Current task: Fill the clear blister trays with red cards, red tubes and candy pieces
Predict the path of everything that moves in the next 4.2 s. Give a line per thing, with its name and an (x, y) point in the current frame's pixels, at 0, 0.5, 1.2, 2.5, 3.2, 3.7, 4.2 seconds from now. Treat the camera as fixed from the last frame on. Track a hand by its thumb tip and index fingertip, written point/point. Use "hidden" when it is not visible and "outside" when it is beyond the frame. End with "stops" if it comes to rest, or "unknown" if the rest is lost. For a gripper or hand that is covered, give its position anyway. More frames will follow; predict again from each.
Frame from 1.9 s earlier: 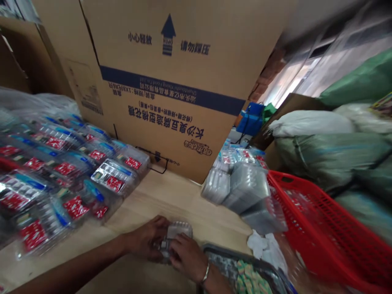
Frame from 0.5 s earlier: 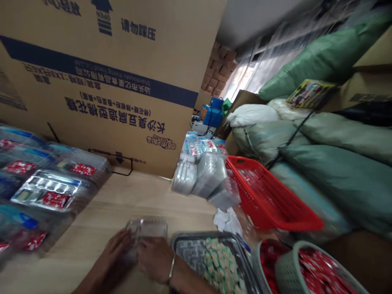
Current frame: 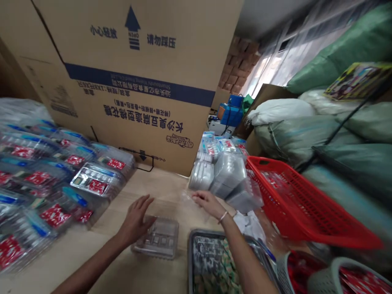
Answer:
stack of clear blister trays: (156, 238) (156, 238) (160, 236) (161, 248) (162, 261) (158, 270) (163, 271)
clear blister tray: (184, 197) (177, 189) (173, 195) stops
left hand: (154, 217)/(155, 202) (143, 204)/(144, 197) (149, 258)/(154, 227) (147, 269)/(153, 255) (146, 279)/(156, 265) (153, 292)/(152, 272) outside/(160, 263)
right hand: (191, 198)/(189, 201) (181, 211)/(176, 206) (156, 258)/(157, 258) (150, 276)/(148, 275) (181, 201)/(179, 204) outside/(164, 288) unknown

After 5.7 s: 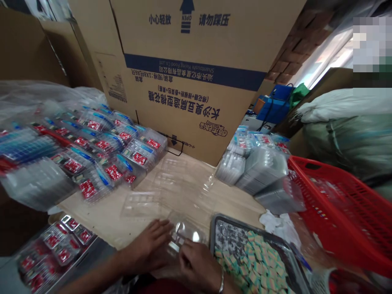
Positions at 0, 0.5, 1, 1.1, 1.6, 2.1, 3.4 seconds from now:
stack of clear blister trays: (183, 237) (182, 268) (167, 283) (164, 283) (174, 290) outside outside
left hand: (161, 253)/(172, 239) (159, 262)/(170, 250) (151, 285)/(167, 270) (155, 286)/(170, 275) (161, 279)/(178, 272) (185, 287)/(206, 281) (182, 281)/(201, 264)
right hand: (183, 262)/(180, 265) (183, 246)/(188, 247) (175, 273)/(179, 274) (171, 292)/(173, 288) outside/(188, 293) (224, 289)/(223, 287) outside

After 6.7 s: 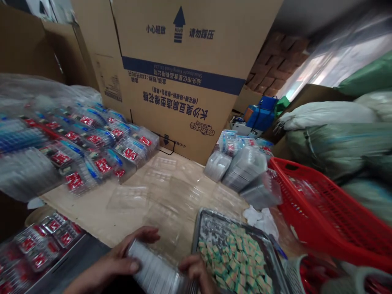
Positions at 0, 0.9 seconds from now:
thick stack of clear blister trays: (156, 270) outside
left hand: (136, 263)/(154, 232) (162, 287)/(167, 242)
right hand: (189, 285)/(185, 285) outside

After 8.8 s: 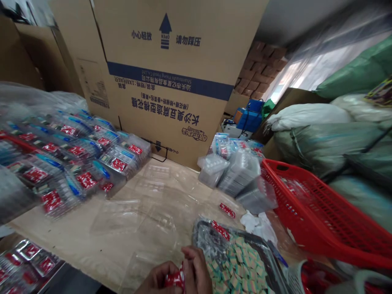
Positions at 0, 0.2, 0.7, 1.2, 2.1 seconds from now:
bunch of red cards: (175, 279) (168, 269) (157, 253) (151, 238) (161, 233)
red card: hidden (185, 266) (190, 239) (187, 246) hidden
red card: hidden hidden hidden (193, 201) (179, 205)
red card: hidden hidden (154, 268) (141, 258) (141, 258)
left hand: (178, 288)/(177, 283) (174, 269)/(171, 263) (165, 248)/(162, 250) (159, 242)/(156, 246) (164, 238)/(162, 230)
right hand: (187, 259)/(180, 255) (191, 255)/(185, 252) (188, 223)/(184, 224) (199, 201)/(198, 194) (171, 226)/(165, 221)

